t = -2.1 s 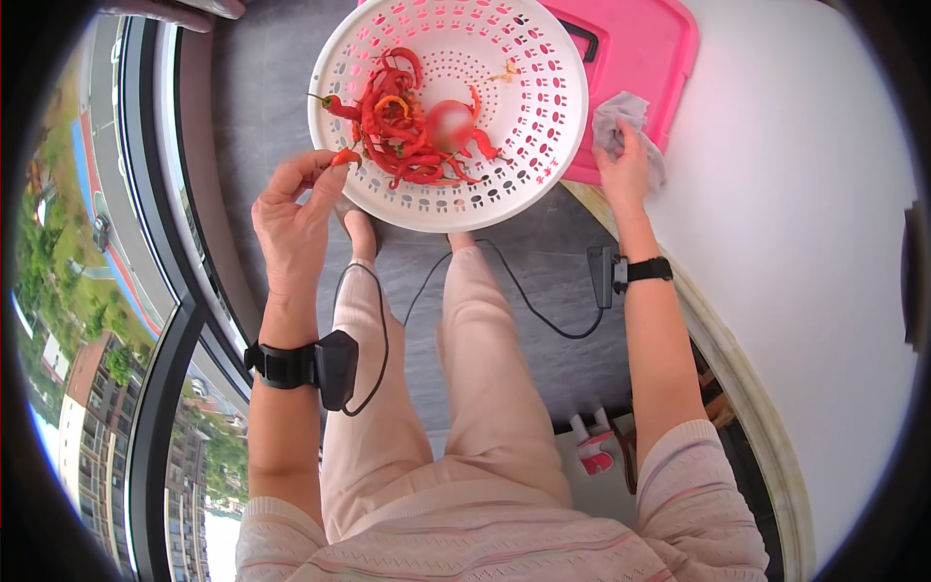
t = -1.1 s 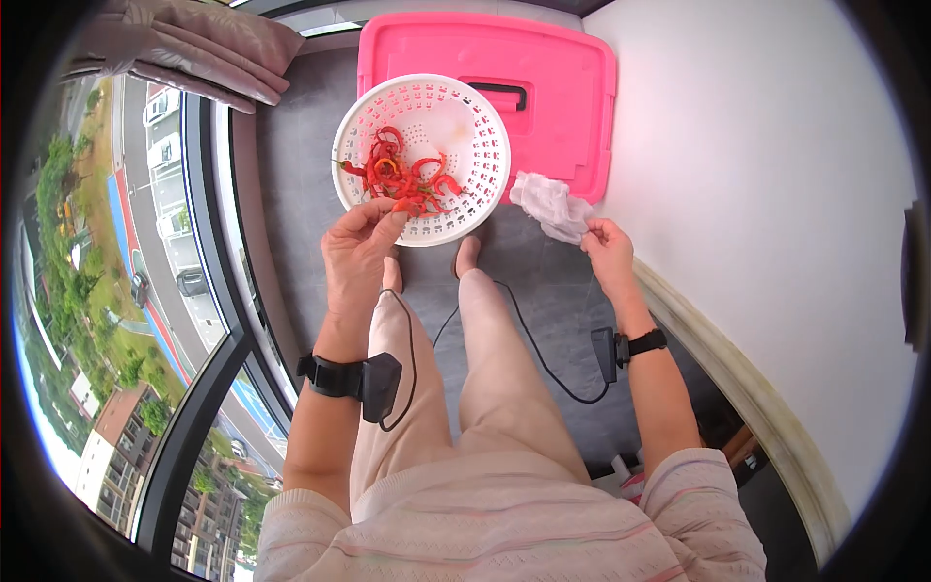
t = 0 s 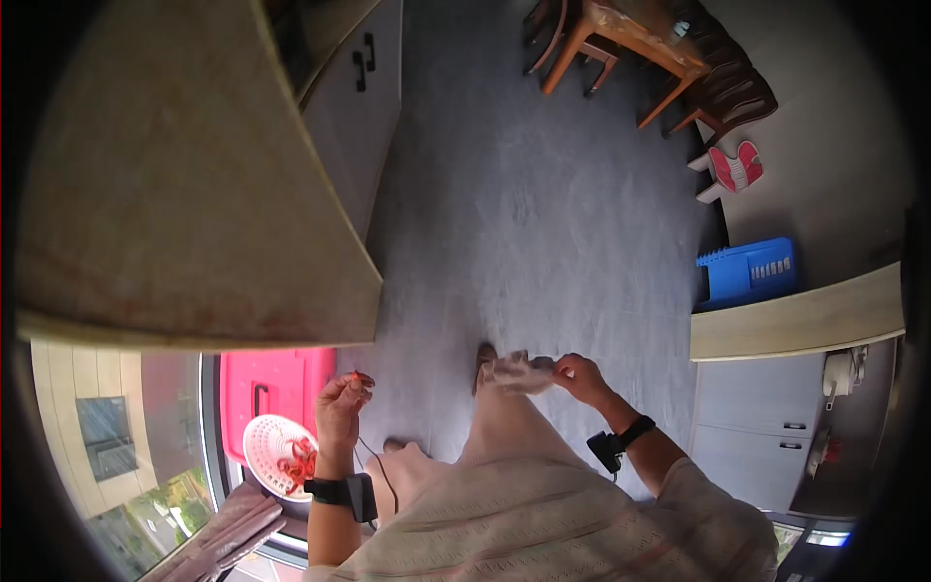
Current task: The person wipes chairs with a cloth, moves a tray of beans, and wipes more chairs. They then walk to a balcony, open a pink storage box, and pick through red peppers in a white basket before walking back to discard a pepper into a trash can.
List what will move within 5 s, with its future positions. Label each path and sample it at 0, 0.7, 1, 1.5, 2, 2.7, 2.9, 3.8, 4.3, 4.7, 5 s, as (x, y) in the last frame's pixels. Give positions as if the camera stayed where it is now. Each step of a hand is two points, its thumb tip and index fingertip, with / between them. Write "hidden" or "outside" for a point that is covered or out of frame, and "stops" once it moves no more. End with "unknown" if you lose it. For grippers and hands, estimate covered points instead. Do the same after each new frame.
small red chili pepper: (358, 378) (456, 95) (471, 20) outside outside outside outside outside outside outside outside
pale wiping cloth: (516, 374) (571, 140) (581, 93) outside outside outside outside outside outside outside outside
left hand: (355, 382)/(358, 378) (454, 96)/(456, 97) (467, 19)/(470, 21) outside outside outside outside outside outside outside outside
right hand: (551, 377)/(555, 371) (584, 124)/(581, 129) (594, 82)/(593, 88) outside outside outside outside outside outside outside outside

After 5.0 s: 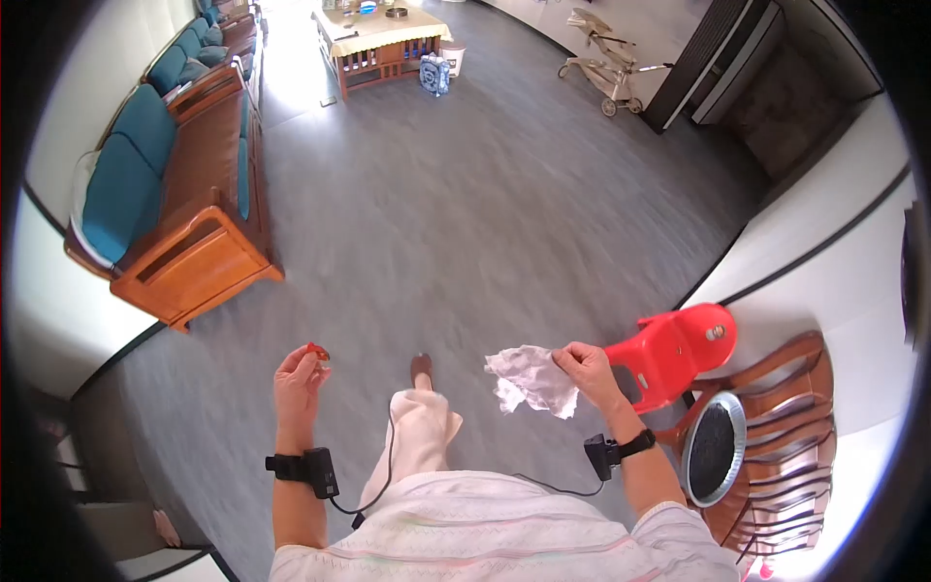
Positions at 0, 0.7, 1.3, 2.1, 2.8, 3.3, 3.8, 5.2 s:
small red chili pepper: (317, 351) (457, 74) (449, 25) (462, 3) (462, 22) hidden hidden hidden
pale wiping cloth: (531, 380) (593, 154) (540, 50) (527, 16) (510, 18) (511, 25) (511, 29) outside
left hand: (310, 354)/(314, 348) (454, 73)/(455, 74) (448, 24)/(448, 25) (461, 3)/(460, 4) (462, 21)/(462, 23) (453, 39)/(454, 41) (456, 43)/(455, 44) outside
right hand: (555, 357)/(557, 368) (603, 139)/(607, 147) (547, 43)/(549, 47) (526, 14)/(528, 16) (515, 16)/(516, 17) (516, 23)/(516, 23) (516, 27)/(516, 27) outside

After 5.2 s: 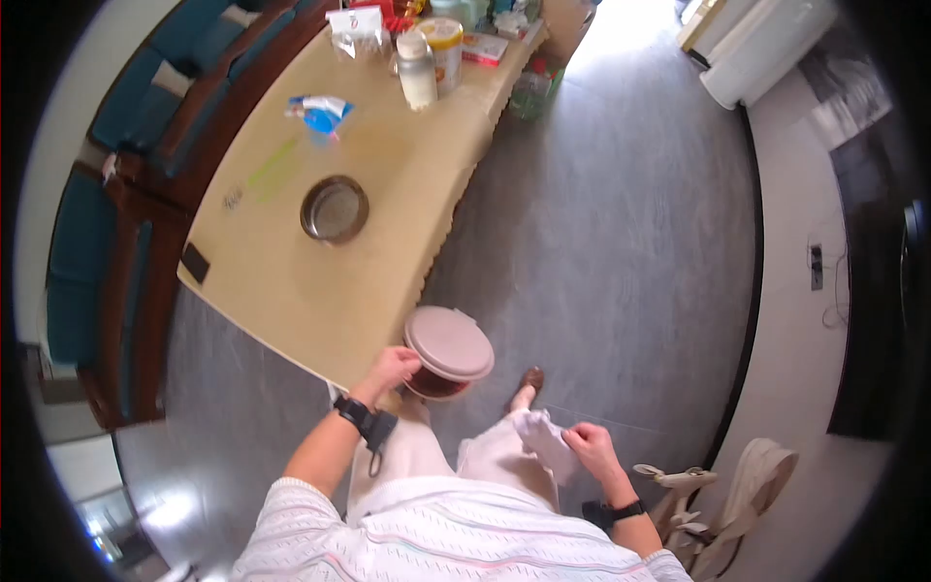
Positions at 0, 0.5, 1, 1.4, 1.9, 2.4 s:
pale wiping cloth: (545, 441) (606, 417) (560, 403) (500, 379) (500, 383) (585, 356)
pale pink trash can lid: (449, 342) (455, 338) (461, 320) (457, 324) (453, 334) (451, 331)
left hand: (419, 362)/(421, 359) (447, 376)/(444, 372) (498, 355)/(487, 343) (484, 371)/(479, 353) (467, 377)/(466, 379) (437, 382)/(434, 376)
right hand: (565, 435)/(568, 440) (618, 405)/(620, 413) (563, 389)/(564, 385) (500, 378)/(486, 357) (504, 384)/(494, 375) (590, 356)/(585, 352)

